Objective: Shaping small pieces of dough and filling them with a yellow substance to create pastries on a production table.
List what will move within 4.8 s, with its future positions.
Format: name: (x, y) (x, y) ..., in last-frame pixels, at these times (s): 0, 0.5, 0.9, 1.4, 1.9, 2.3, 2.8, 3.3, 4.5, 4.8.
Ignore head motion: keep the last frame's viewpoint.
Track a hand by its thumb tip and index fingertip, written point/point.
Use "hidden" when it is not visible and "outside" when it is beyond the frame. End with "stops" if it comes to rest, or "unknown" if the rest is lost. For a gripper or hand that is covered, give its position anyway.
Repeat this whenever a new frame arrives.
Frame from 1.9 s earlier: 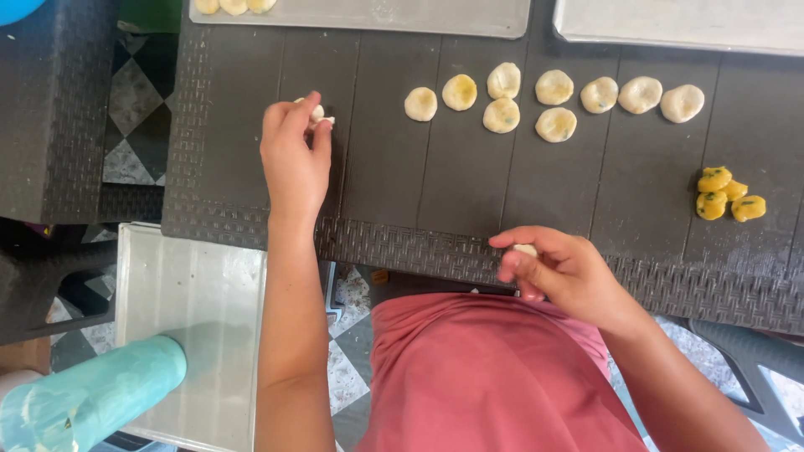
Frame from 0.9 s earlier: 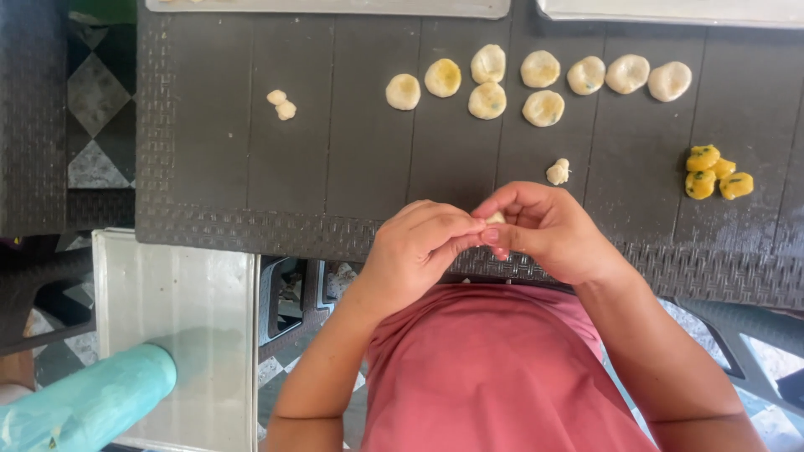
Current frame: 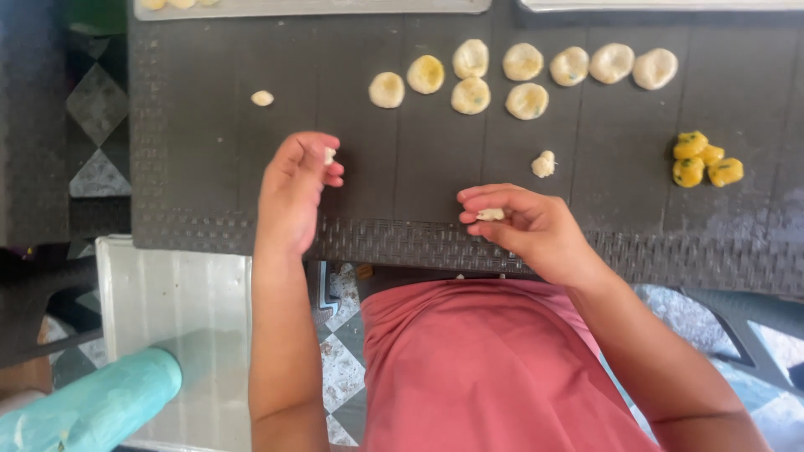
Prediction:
white dough piece: (490, 215) (552, 201) (553, 189) (564, 201) (528, 196) (501, 192) (500, 192) (495, 191) (510, 202) (524, 186)
white dough piece: (329, 156) (413, 168) (411, 143) stops
yellow filling ball: (690, 144) (690, 144) (690, 144) (690, 144) (690, 144) (690, 144) (697, 136) (597, 182) (513, 199) hidden
left hand: (328, 153)/(330, 141) (419, 173)/(433, 163) (441, 185)/(417, 143) (518, 180)/(529, 171) (497, 234)/(494, 183) (508, 239)/(503, 180) (503, 239)/(492, 183) (514, 242)/(513, 182) (502, 208)/(503, 183) (535, 209)/(526, 172)
right hand: (480, 229)/(469, 207) (550, 214)/(541, 183) (543, 214)/(552, 183) (562, 219)/(566, 193) (493, 216)/(493, 193) (522, 191)/(526, 155) (694, 137)/(697, 117) (577, 185)/(585, 162) (511, 207)/(516, 180) (527, 189)/(522, 178)

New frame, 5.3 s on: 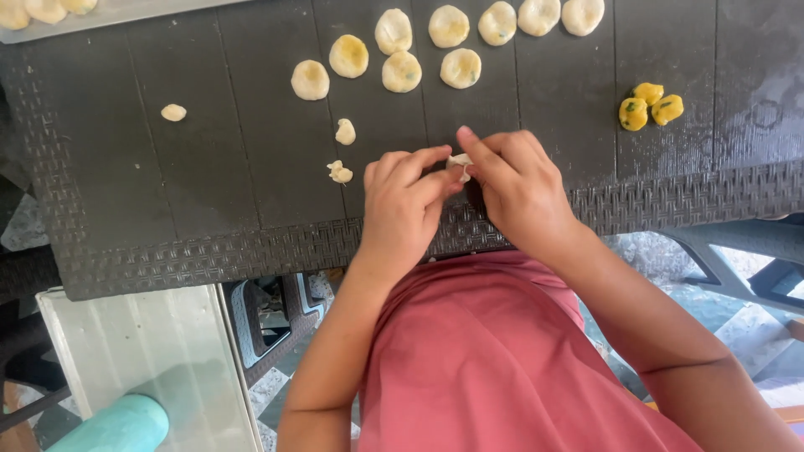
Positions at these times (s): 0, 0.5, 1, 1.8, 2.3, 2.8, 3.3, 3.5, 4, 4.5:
white dough piece: (460, 164) (464, 169) (460, 171) (551, 55) stops
white dough piece: (339, 172) (339, 172) (374, 174) (440, 177) (467, 152) (476, 157) (478, 156) (478, 149) (472, 172) (485, 160)
yellow filling ball: (667, 109) (667, 109) (667, 109) (667, 109) (667, 109) (624, 122) (581, 134) (482, 161) hidden hidden
left hand: (460, 181)/(459, 171) (454, 184)/(453, 158) (397, 175)/(384, 158) (440, 187)/(432, 160) (481, 216)/(469, 156) (481, 210)/(472, 158) (475, 162)/(468, 147) (470, 157)/(465, 153) (466, 177)/(466, 159) (482, 168)/(468, 143)
right hand: (474, 161)/(462, 141) (461, 165)/(463, 140) (465, 183)/(456, 134) (473, 157)/(482, 135) (466, 193)/(468, 159) (633, 112)/(633, 62) (567, 147)/(575, 116) (481, 177)/(483, 156) (468, 170)/(475, 158) (486, 159)/(480, 148)

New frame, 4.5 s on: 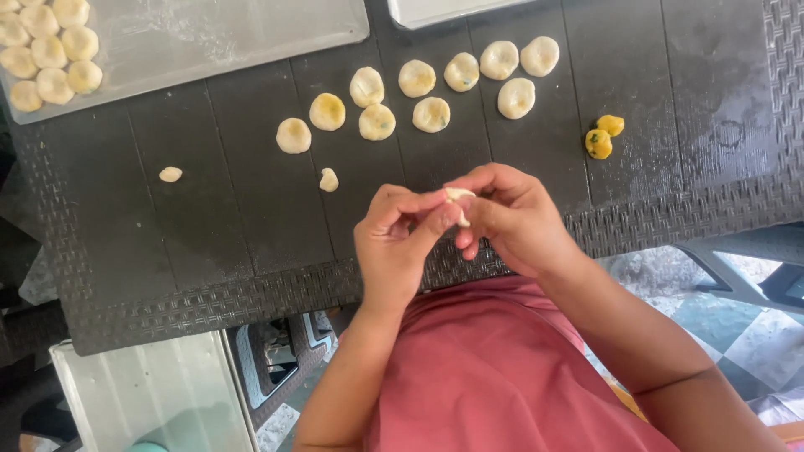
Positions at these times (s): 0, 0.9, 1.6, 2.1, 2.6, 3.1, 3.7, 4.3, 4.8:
white dough piece: (459, 202) (440, 209) (446, 203) (453, 201) (575, 80) stops
white dough piece: (328, 180) (328, 180) (328, 180) (334, 184) (444, 202) (445, 214) (451, 206) (453, 202) (448, 226)
yellow filling ball: (611, 124) (611, 124) (611, 124) (611, 124) (611, 124) (611, 124) (527, 168) (446, 211) hidden
left hand: (453, 212)/(439, 190) (442, 204)/(433, 189) (414, 216)/(405, 188) (334, 195)/(331, 178) (441, 216)/(425, 193) (468, 255)/(449, 198) (468, 257)/(457, 213) (443, 200)/(442, 199) (443, 229)/(441, 213)
right hand: (457, 203)/(452, 192) (443, 203)/(444, 185) (438, 212)/(433, 170) (467, 197)/(461, 185) (447, 206)/(448, 187) (453, 246)/(449, 203) (632, 146)/(632, 107) (454, 228)/(451, 215) (442, 234)/(446, 210)

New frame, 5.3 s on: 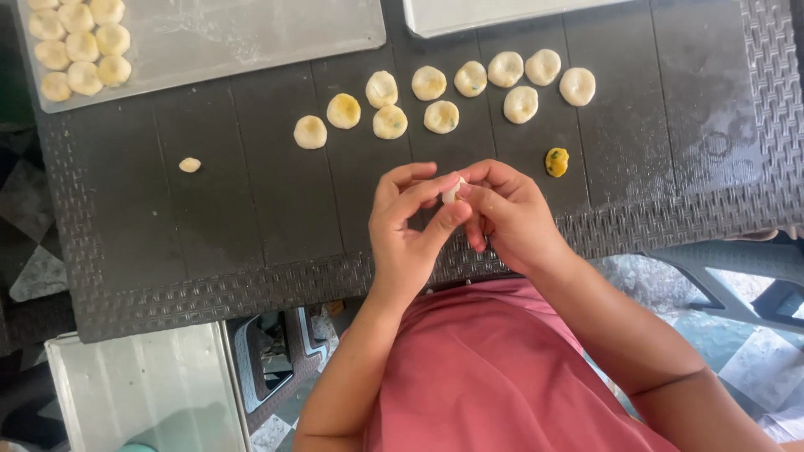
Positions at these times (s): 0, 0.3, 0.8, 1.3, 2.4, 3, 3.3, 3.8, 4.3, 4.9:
white dough piece: (452, 191) (442, 201) (443, 208) (444, 211) (475, 120) stops
white dough piece: (190, 164) (190, 164) (190, 164) (190, 164) (397, 198) (454, 197) (454, 192) (457, 193) (450, 205) (439, 190)
yellow filling ball: (557, 162) (557, 162) (557, 162) (557, 162) (557, 162) (557, 162) (561, 157) (455, 194) hidden hidden
left hand: (470, 211)/(452, 176) (445, 214)/(440, 202) (436, 206)/(432, 177) (450, 230)/(430, 178) (394, 207)/(388, 187) (468, 247)/(448, 187) (470, 246)/(459, 190) (449, 186)/(448, 186) (445, 210)/(446, 192) (452, 214)/(432, 182)
right hand: (461, 189)/(455, 184) (446, 207)/(444, 195) (443, 205)/(452, 187) (449, 219)/(440, 174) (433, 204)/(432, 182) (456, 227)/(455, 187) (524, 170)/(523, 139) (464, 204)/(463, 184) (452, 203)/(455, 194) (446, 194)/(443, 190)

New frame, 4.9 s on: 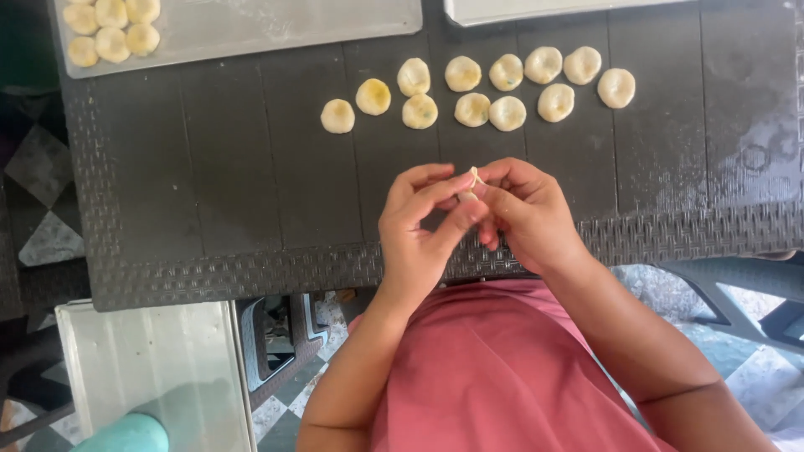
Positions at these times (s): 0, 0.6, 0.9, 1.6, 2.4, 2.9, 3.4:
white dough piece: (616, 88) (616, 88) (616, 88) (616, 88) (616, 88) (635, 71) (616, 63)
white dough piece: (470, 185) (440, 192) (443, 197) (447, 201) (501, 205) (521, 249) (306, 119)
left hand: (482, 210)/(466, 176) (444, 197)/(436, 184) (441, 204)/(440, 171) (431, 208)/(423, 180) (486, 214)/(493, 205) (513, 239)/(512, 216) (337, 110)/(324, 102)
right hand: (475, 190)/(472, 186) (453, 197)/(444, 177) (442, 194)/(443, 172) (446, 207)/(445, 167) (652, 91)/(654, 79) (640, 72)/(617, 48) (573, 82)/(598, 65)

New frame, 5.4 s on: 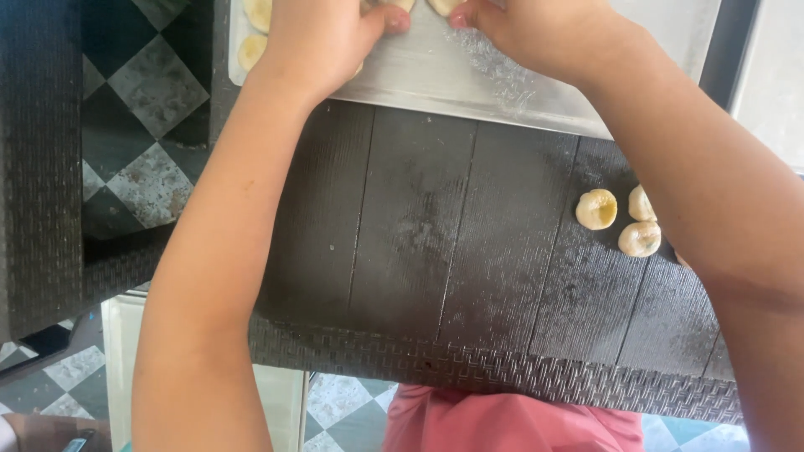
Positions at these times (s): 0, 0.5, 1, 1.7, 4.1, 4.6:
yellow-tinted round pastry: (597, 208) (597, 208) (597, 208) (629, 218) hidden hidden
round filled pastry: (641, 203) (641, 203) (641, 203) (799, 208) hidden hidden

